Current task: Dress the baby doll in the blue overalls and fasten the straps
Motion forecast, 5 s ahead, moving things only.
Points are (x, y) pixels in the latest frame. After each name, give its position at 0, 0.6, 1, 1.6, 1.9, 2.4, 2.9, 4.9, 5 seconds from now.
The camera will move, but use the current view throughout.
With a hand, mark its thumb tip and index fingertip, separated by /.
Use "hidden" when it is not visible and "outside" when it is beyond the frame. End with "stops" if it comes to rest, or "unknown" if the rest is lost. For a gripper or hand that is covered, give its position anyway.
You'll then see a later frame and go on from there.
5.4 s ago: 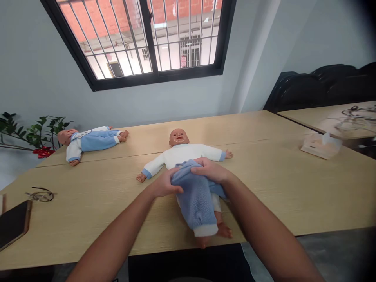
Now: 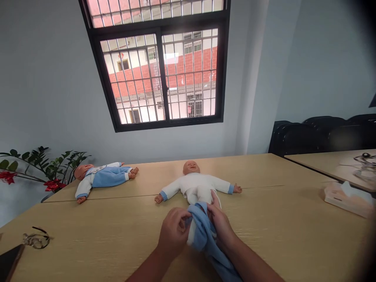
baby doll in white bodysuit: (197, 190) (198, 190) (199, 190) (201, 189) (202, 189) (201, 189) (200, 196) (205, 209) (205, 209)
blue fleece overalls: (205, 237) (202, 234) (203, 231) (203, 227) (203, 229) (204, 230) (213, 240) (207, 235) (206, 234)
left hand: (190, 222)/(192, 217) (186, 218)/(178, 227) (188, 217)/(188, 218) (189, 228)/(194, 209) (187, 220)/(190, 203) (186, 219)/(186, 208) (193, 246)/(187, 227) unknown
right hand: (203, 203)/(211, 189) (200, 203)/(207, 190) (201, 202)/(208, 190) (202, 204)/(207, 193) (200, 205)/(204, 189) (201, 203)/(195, 192) (206, 203)/(202, 202) (209, 202)/(205, 198) (213, 200)/(208, 199)

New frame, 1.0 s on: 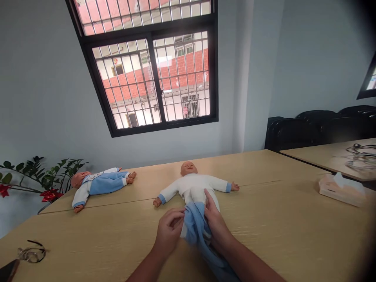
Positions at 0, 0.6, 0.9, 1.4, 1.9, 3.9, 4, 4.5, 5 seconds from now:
baby doll in white bodysuit: (195, 190) (197, 190) (197, 190) (196, 190) (195, 197) (200, 209) stops
blue fleece overalls: (200, 232) (200, 228) (200, 230) (201, 231) (210, 240) (205, 236) (204, 235) (203, 233) (208, 240)
left hand: (185, 219)/(185, 220) (187, 230)/(191, 210) (185, 222)/(187, 204) (183, 221)/(182, 209) (190, 248)/(183, 230) unknown
right hand: (197, 203)/(205, 190) (198, 205)/(204, 194) (196, 206)/(200, 189) (196, 204)/(191, 193) (202, 203)/(198, 203) (205, 202)/(201, 199) (208, 200)/(204, 199) (210, 194)/(206, 184) (208, 204)/(201, 199)

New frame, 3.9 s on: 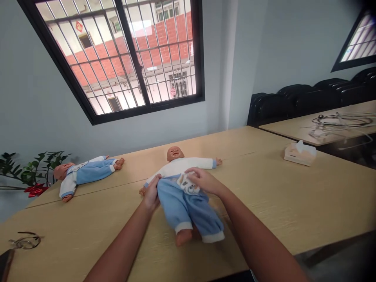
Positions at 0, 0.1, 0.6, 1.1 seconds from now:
right hand: (187, 176)/(184, 173) (190, 173)/(187, 173) (191, 168)/(189, 160) (188, 176)/(183, 173)

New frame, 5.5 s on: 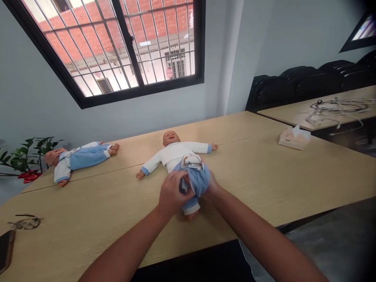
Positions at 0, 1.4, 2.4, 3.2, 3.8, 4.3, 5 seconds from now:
blue fleece overalls: (193, 179) (185, 173) (184, 173) (194, 180) (195, 180) (194, 179) (190, 179)
left hand: (188, 186)/(188, 173) (189, 186)/(182, 180) (201, 204)/(204, 189) (173, 171)/(176, 175) (175, 175)/(175, 174) (161, 170)/(158, 166) (182, 200)/(186, 191)
right hand: (197, 158)/(191, 157) (197, 163)/(195, 161) (206, 189)/(207, 179) (229, 197)/(230, 191) (212, 214)/(215, 203) (219, 213)/(224, 205) (217, 187)/(221, 187)

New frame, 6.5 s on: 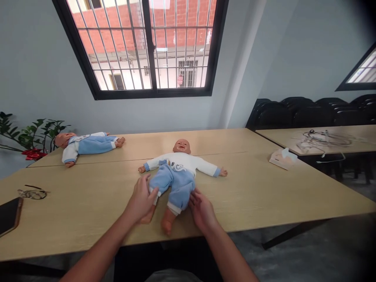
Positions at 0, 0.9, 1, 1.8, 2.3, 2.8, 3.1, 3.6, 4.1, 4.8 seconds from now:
baby doll in white bodysuit: (177, 172) (175, 175) (175, 176) (176, 178) (182, 178) (178, 175) (178, 175) (178, 175) (178, 175) (181, 177)
left hand: (160, 188)/(155, 176) (157, 210)/(164, 211) (152, 208)/(160, 213) (190, 234)/(193, 226) (160, 169)/(160, 168) (161, 171)/(160, 170) (159, 171)/(158, 170) (160, 170)/(157, 170) (159, 172)/(157, 174) (159, 171)/(158, 170)
right hand: (194, 192)/(192, 187) (190, 189)/(189, 189) (190, 189)/(191, 192) (184, 202)/(192, 184) (197, 199)/(200, 185) (182, 181)/(180, 167) (163, 168)/(162, 166) (166, 166)/(168, 163) (170, 166)/(171, 165) (156, 162)/(150, 157)

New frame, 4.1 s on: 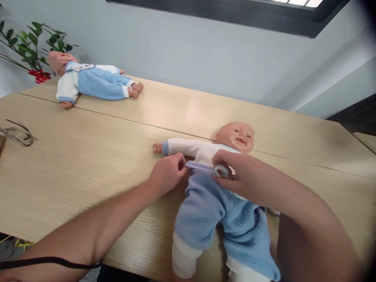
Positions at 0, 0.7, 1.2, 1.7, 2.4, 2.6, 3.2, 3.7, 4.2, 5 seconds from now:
baby doll in white bodysuit: (222, 188) (223, 190) (221, 187) (223, 193) (225, 202) (222, 198) (223, 192) (226, 190) (225, 197) (221, 195)
blue fleece overalls: (222, 207) (221, 210) (220, 208) (221, 214) (221, 223) (220, 220) (217, 216) (214, 204) (215, 219) (216, 226)
left hand: (188, 166)/(183, 168) (189, 168)/(188, 167) (180, 164)/(182, 167) (182, 158)/(176, 161) (185, 158)/(178, 161) (194, 168)/(184, 169) (198, 176)/(201, 166) (175, 154)/(179, 153) (176, 145)/(175, 150) (179, 152)/(177, 153)
right hand: (217, 174)/(221, 174) (187, 149)/(177, 137) (212, 144)/(198, 130) unknown

